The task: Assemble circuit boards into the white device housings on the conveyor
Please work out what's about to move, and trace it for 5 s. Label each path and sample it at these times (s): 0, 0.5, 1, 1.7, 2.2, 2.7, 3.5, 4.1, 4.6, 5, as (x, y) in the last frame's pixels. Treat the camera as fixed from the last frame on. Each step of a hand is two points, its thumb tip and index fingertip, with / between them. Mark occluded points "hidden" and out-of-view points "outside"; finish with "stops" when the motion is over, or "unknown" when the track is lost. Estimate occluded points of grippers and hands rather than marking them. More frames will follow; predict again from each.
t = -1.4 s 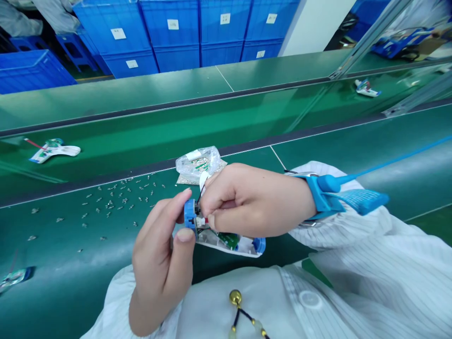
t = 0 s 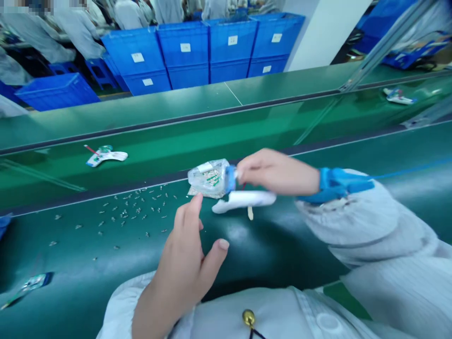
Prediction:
white device housing with circuit board and blue caps: (242, 196) (379, 111) stops
white device housing with circuit board and blue caps: (107, 156) (107, 156) (116, 153) hidden hidden hidden hidden hidden hidden hidden
left hand: (217, 232)/(203, 194) (149, 166)/(143, 162) unknown
right hand: (242, 175)/(247, 185) (268, 138)/(268, 140) (264, 181)/(261, 185) (222, 143)/(203, 171) (252, 232)/(233, 186) (222, 184)/(209, 191) (214, 190)/(214, 199) (205, 205)/(200, 209) (223, 191)/(218, 208) (224, 215)/(243, 237)

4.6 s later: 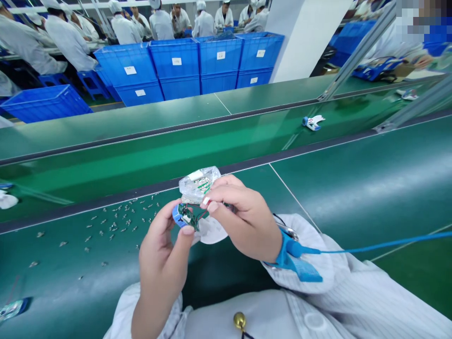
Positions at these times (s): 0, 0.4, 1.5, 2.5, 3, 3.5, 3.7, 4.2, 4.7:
white device housing with circuit board and blue caps: (203, 221) (208, 244) (208, 249) (221, 251) (253, 135) stops
left hand: (191, 219)/(182, 201) (193, 238)/(182, 209) (199, 246)/(199, 213) (215, 252)/(210, 217) (185, 239)/(186, 232) (191, 237)/(187, 238) (194, 222)/(190, 225) (181, 193)/(177, 191) (180, 207)/(175, 202)
right hand: (208, 200)/(205, 217) (209, 224)/(228, 244) (214, 230)/(239, 244) (222, 238)/(235, 253) (269, 145)/(267, 149) (272, 195)/(269, 199) (269, 197)/(267, 201) stops

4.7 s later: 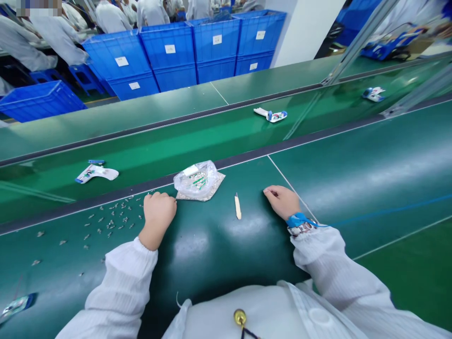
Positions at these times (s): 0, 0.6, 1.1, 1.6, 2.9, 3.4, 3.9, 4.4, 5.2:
white device housing with circuit board and blue caps: (96, 172) (96, 172) (96, 172) (113, 156) hidden hidden hidden (196, 206) (192, 199)
left hand: (177, 203)/(172, 199) (185, 197)/(178, 198) (167, 175)/(161, 173) (147, 159)/(140, 157) (192, 221)/(204, 223) (216, 214)/(225, 206) (184, 200)/(188, 191) (197, 211)/(191, 198) (189, 196)/(190, 192)
right hand: (265, 190)/(263, 195) (265, 190)/(262, 195) (268, 187)/(278, 201) (274, 188)/(269, 183) (210, 167)/(194, 177) (209, 176)/(202, 182) (205, 189)/(205, 172) (195, 207)/(202, 217) (203, 211)/(196, 194)

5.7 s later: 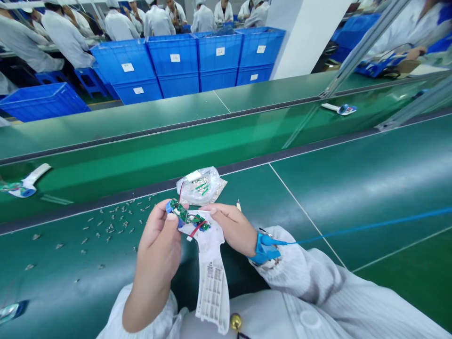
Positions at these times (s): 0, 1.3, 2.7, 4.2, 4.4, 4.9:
white device housing with circuit board and blue caps: (207, 243) (216, 262) (222, 279) (247, 123) stops
white device housing with circuit board and blue caps: (27, 184) (27, 184) (27, 184) (114, 164) (119, 163) (134, 157)
left hand: (179, 207)/(179, 201) (195, 210)/(199, 205) (194, 256)/(201, 227) (132, 169)/(124, 166) (133, 169)/(126, 167) (140, 170)/(135, 168)
right hand: (208, 207)/(196, 213) (220, 238)/(225, 252) (218, 243)/(240, 273) (254, 167)/(254, 170) (262, 175)/(262, 178) (242, 176)/(240, 181)

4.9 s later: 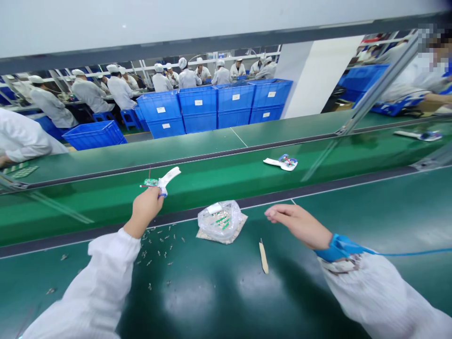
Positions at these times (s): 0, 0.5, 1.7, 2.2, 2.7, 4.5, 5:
white device housing with circuit board and blue caps: (161, 184) (209, 228) (232, 280) (230, 275) (223, 276) (236, 293) (236, 294)
left hand: (166, 197)/(161, 195) (205, 274)/(208, 278) (228, 278)/(216, 265) (224, 269)/(218, 263) (205, 250)/(212, 250) unknown
right hand: (267, 213)/(265, 218) (229, 210)/(221, 204) (224, 281)/(227, 285) (231, 231)/(228, 237) (226, 273)/(222, 278) (242, 268)/(258, 294) (241, 270)/(264, 292)

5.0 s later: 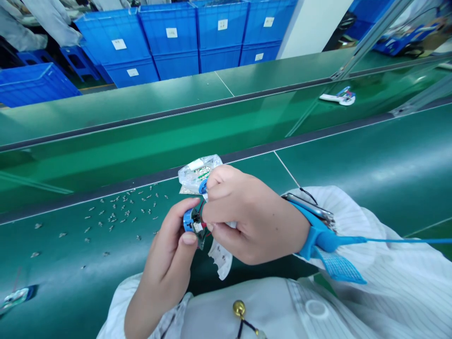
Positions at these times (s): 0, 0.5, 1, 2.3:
left hand: (188, 230)/(190, 201) (185, 227)/(194, 201) (186, 222)/(195, 200) (210, 234)/(199, 203)

